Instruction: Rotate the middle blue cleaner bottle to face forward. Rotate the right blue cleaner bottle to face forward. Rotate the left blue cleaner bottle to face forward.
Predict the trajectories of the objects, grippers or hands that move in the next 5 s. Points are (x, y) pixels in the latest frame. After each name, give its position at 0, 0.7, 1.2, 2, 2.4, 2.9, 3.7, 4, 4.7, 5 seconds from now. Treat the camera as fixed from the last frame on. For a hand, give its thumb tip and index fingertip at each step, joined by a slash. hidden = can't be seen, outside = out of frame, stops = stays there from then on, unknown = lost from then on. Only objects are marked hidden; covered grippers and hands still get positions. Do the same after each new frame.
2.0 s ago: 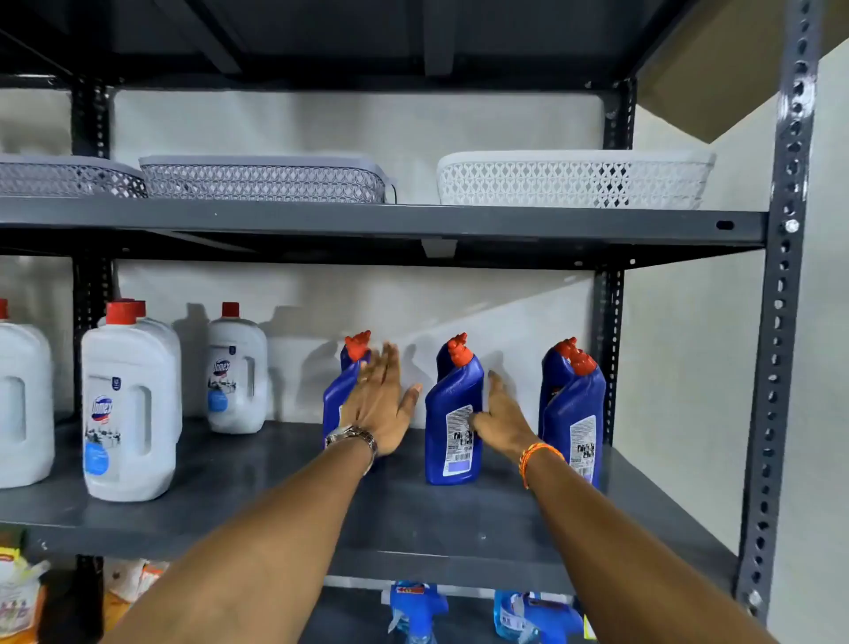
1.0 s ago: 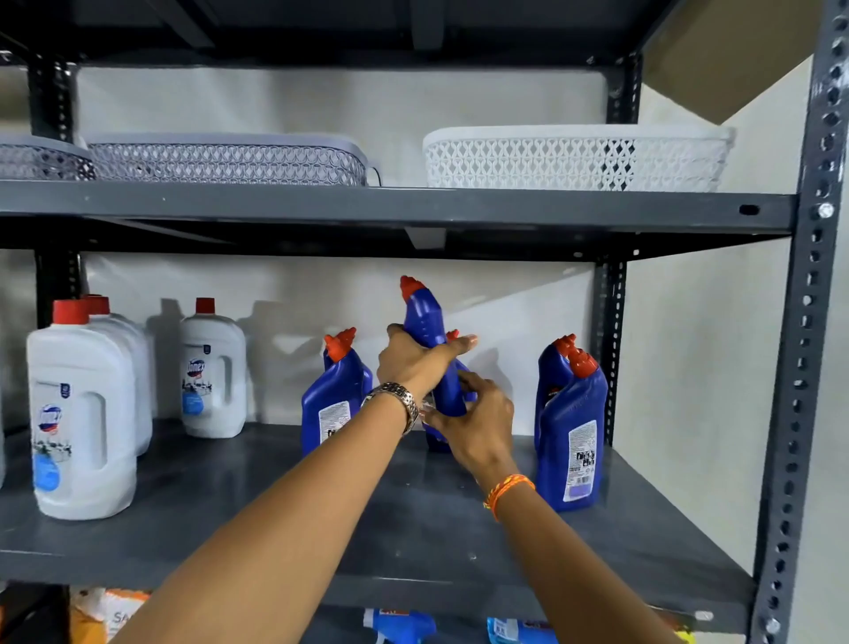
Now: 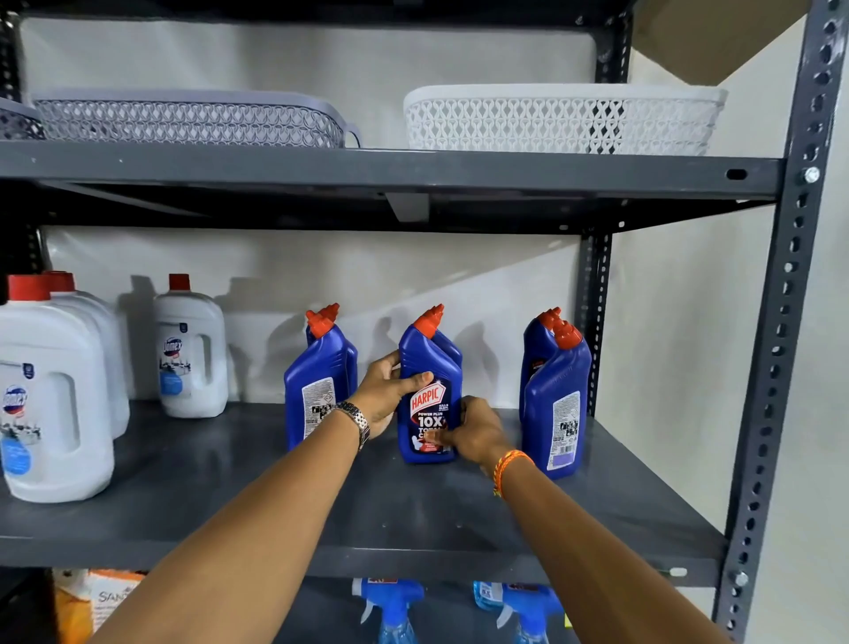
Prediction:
blue Harpic bottle with red cap: (556, 408) (556, 408) (555, 406) (553, 342) (558, 359) (555, 391) (560, 403) stops
blue Harpic bottle with red cap: (316, 389) (316, 389) (316, 389) (316, 389) (316, 389) (316, 389) (316, 389) (317, 391) (296, 358) (263, 333)
left hand: (433, 381)/(427, 360) (451, 350)/(427, 328) (546, 399)/(533, 387) (593, 320)/(544, 314) (570, 330)/(554, 309) (550, 370)/(542, 342) (343, 373)/(337, 355) (301, 387)/(283, 377) (282, 337)/(282, 328) (286, 297)/(271, 303)
right hand: (427, 440)/(446, 414) (541, 402)/(576, 374) (551, 454)/(557, 420) (536, 399)/(569, 374) (539, 411)/(556, 378) (539, 437)/(557, 401) (472, 406)/(507, 345) (320, 435)/(353, 391) (293, 403)/(316, 383) (246, 401)/(289, 366)

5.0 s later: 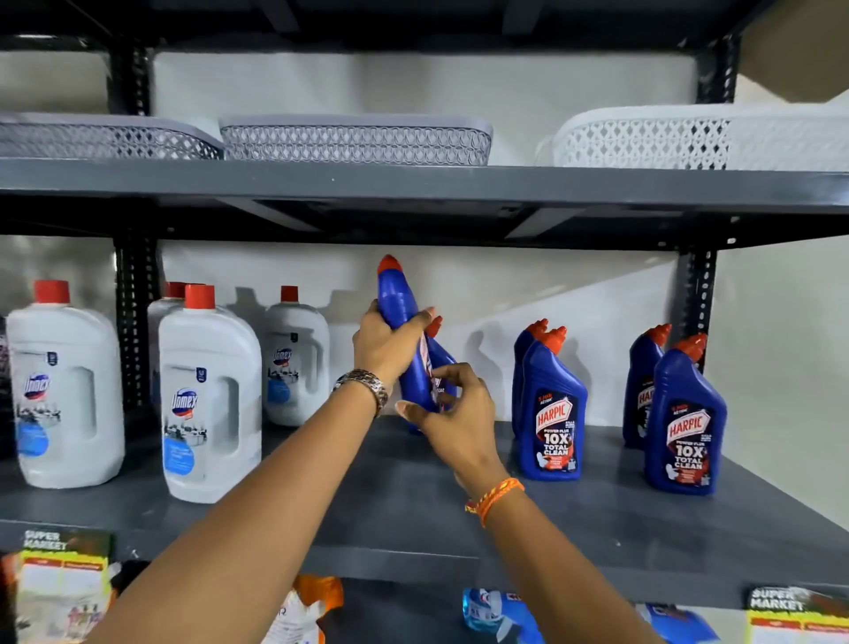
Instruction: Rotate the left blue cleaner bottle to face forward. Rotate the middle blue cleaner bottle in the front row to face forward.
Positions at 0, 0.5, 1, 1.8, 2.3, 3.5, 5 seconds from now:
blue Harpic bottle with red cap: (550, 412) (550, 412) (550, 412) (550, 412) (550, 412) (571, 445) (561, 441)
blue Harpic bottle with red cap: (685, 424) (685, 424) (685, 424) (685, 424) (685, 424) (685, 424) (705, 435)
blue Harpic bottle with red cap: (409, 343) (419, 384) (417, 405) (413, 428) stops
left hand: (436, 308)/(414, 314) (425, 357)/(425, 326) (412, 410)/(399, 401) (402, 453)/(392, 441) (396, 454)/(375, 435) (585, 487)/(546, 461) (724, 482)/(691, 461)
right hand: (396, 409)/(430, 375) (406, 439)/(429, 405) (420, 458)/(432, 427) (423, 493)/(439, 459) (480, 472)/(498, 433) (583, 492)/(583, 463) (736, 490)/(725, 454)

